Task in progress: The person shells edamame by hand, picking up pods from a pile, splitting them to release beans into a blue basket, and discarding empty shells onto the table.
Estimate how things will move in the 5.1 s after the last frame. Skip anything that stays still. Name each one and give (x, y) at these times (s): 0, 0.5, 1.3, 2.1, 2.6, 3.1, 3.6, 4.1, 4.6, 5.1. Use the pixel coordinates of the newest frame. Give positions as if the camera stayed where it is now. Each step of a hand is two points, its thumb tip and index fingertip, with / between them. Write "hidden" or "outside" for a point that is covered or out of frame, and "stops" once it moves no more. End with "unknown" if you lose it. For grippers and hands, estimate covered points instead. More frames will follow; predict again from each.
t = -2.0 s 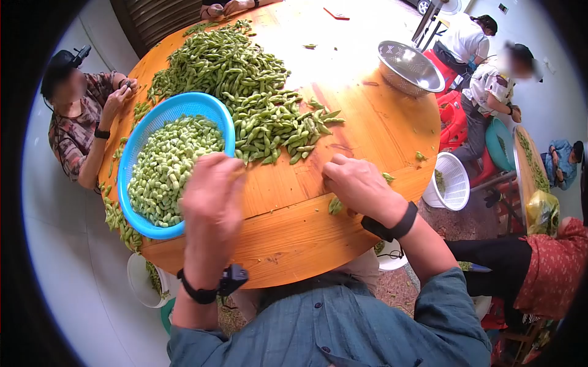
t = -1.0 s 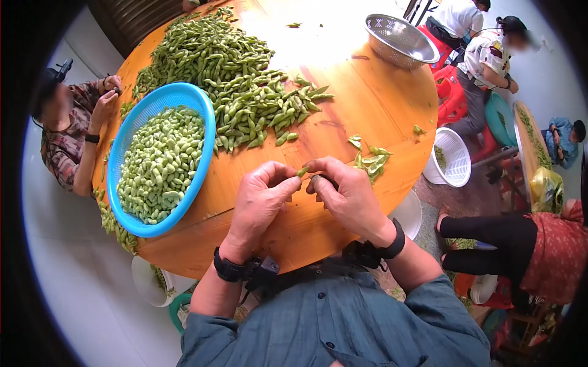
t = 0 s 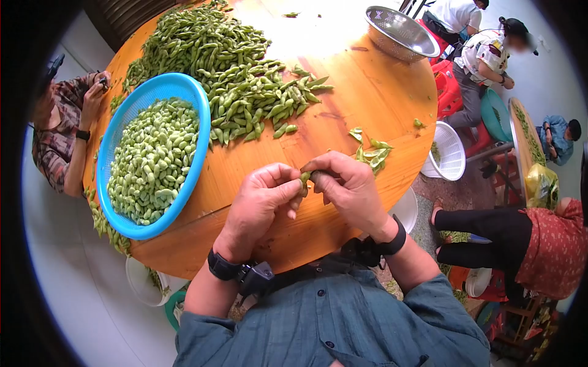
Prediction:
small dark knife: (317, 176) (325, 185) (339, 200) (321, 170) (322, 166) (323, 162) (329, 196) (329, 195) (363, 160) hidden
green edamame pod: (305, 178) (300, 175) (302, 177) (296, 180) (295, 182) (299, 175) (301, 175) (300, 175) (341, 174) (341, 174)
left hand: (298, 180)/(301, 180) (302, 181)/(301, 182) (287, 166)/(303, 183) (292, 170)/(299, 182) (282, 164)/(293, 174) (301, 177)/(299, 178) (302, 179)/(301, 178) (298, 181)/(298, 174) (224, 173)/(233, 158) (293, 139)/(292, 129)
right hand: (315, 177)/(309, 172) (311, 175)/(304, 171) (315, 165)/(310, 162) (299, 176)/(301, 172) (296, 169)/(297, 166) (301, 161)/(302, 157) (307, 165)/(308, 167) (308, 163)/(309, 163) (354, 158)/(354, 148) (322, 191)/(316, 186)

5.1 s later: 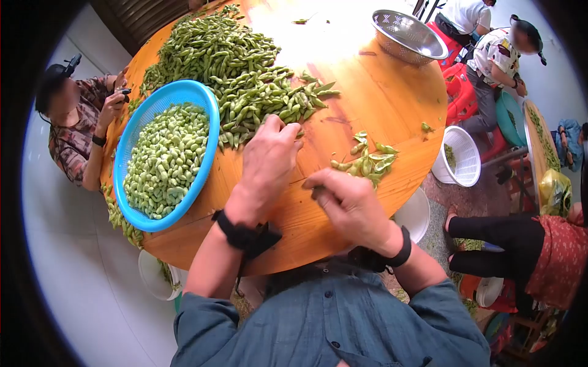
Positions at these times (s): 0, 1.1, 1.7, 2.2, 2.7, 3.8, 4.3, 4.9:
short green edamame pod: (299, 134) (311, 181) (311, 182) (306, 179) (300, 175) (305, 183) (338, 188) hidden
green edamame pod: (288, 136) (288, 136) (288, 136) (288, 136) (288, 136) (288, 136) (288, 136) (292, 147)
left hand: (297, 143)/(296, 133) (304, 184)/(303, 182) (306, 189)/(302, 187) (302, 181)/(299, 180) (293, 168)/(301, 174) (297, 173)/(305, 181) (231, 154)/(228, 143) (289, 150)/(285, 150)
right hand: (321, 192)/(314, 187) (318, 181)/(316, 177) (319, 181)/(317, 180) (312, 180)/(310, 185) (309, 183)/(316, 179) (315, 185)/(321, 182) (348, 166)/(348, 153) (327, 169)/(322, 163)

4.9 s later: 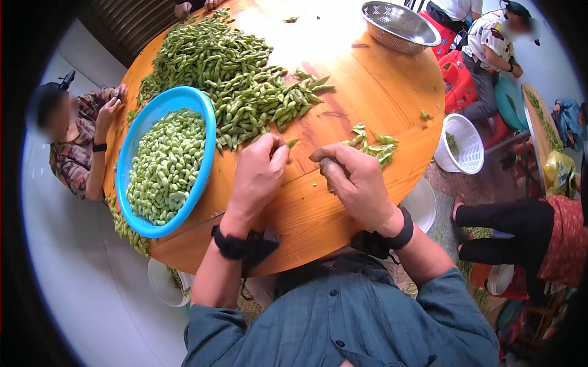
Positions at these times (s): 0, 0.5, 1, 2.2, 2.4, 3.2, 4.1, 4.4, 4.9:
green edamame pod: (290, 144) (311, 172) (309, 173) (303, 177) (300, 180) (312, 172) (307, 173) (307, 176) hidden
left hand: (286, 147)/(282, 148) (304, 175)/(306, 175) (302, 174)/(306, 178) (293, 166)/(303, 173) (291, 167)/(302, 175) (309, 178)/(309, 171) (307, 176)/(302, 170) (303, 178)/(300, 174) (194, 183)/(193, 181)
right hand: (326, 163)/(320, 158) (322, 176)/(317, 169) (318, 174)/(314, 167) (312, 177)/(312, 183) (308, 176)/(311, 179) (317, 170)/(316, 169) (306, 164)/(314, 173) (307, 163)/(314, 175) (318, 171)/(324, 169)

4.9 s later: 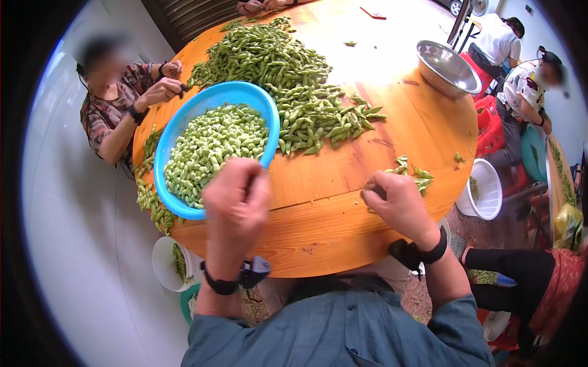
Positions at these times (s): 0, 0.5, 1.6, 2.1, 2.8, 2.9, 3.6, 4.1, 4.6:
left hand: (258, 176)/(259, 174) (324, 151)/(314, 146) (346, 190)/(344, 190) (348, 196)/(342, 194) (352, 195)/(349, 195) (350, 195)/(346, 195) (349, 199)/(344, 196) (340, 185)/(343, 194) (344, 186)/(344, 194)
right hand: (366, 191)/(371, 190) (379, 187)/(380, 181) (360, 194)/(353, 196) (359, 193)/(358, 189) (361, 194)/(357, 199) (362, 195)/(359, 200) (361, 198)/(358, 205) (357, 195)/(357, 199) (355, 187)/(354, 194)

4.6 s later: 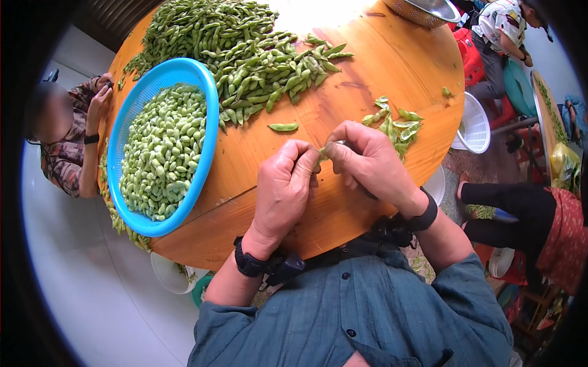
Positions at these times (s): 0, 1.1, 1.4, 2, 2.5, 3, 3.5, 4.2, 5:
small dark knife: (358, 179) (364, 189) (365, 181) (352, 179) (355, 179) (363, 177) (360, 182) (352, 167) (343, 150)
green edamame pod: (323, 152) (328, 160) (334, 156) (326, 157) (330, 158) (330, 160) (327, 158) (374, 160) hidden
curved green edamame pod: (283, 127) (283, 127) (283, 127) (283, 127) (283, 127) (283, 127) (283, 127) (283, 127) (318, 150)
left hand: (315, 151)/(317, 159) (316, 150)/(316, 149) (322, 161)/(321, 155) (312, 153)/(316, 158) (317, 155)/(316, 160) (321, 158)/(318, 164) (320, 155)/(325, 163) (196, 154)/(189, 135) (314, 146)/(320, 148)
right hand: (329, 149)/(329, 157) (336, 150)/(338, 163) (340, 146)/(343, 154) (330, 154)/(331, 140) (332, 157)/(331, 151) (335, 159)/(334, 162) (335, 161)/(331, 162) (403, 142)/(397, 126) (350, 155)/(338, 147)

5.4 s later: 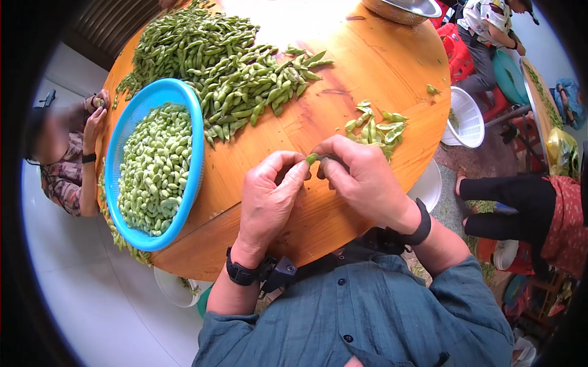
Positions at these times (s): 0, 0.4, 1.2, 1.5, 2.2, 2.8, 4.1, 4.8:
curved green edamame pod: (311, 160) (313, 159) (310, 158) (298, 162) (318, 164) hidden hidden hidden
left hand: (305, 163)/(307, 165) (307, 166)/(304, 161) (306, 166)/(305, 162) (293, 155)/(299, 157) (312, 168)/(309, 169) (262, 118)/(254, 113) (306, 164)/(308, 163) (308, 170)/(300, 171)
right hand: (329, 162)/(322, 157) (327, 158)/(323, 151) (324, 160)/(325, 161) (324, 172)/(327, 171) (332, 162)/(328, 159) (343, 162)/(335, 151) (327, 168)/(318, 164) (319, 161)/(318, 157)

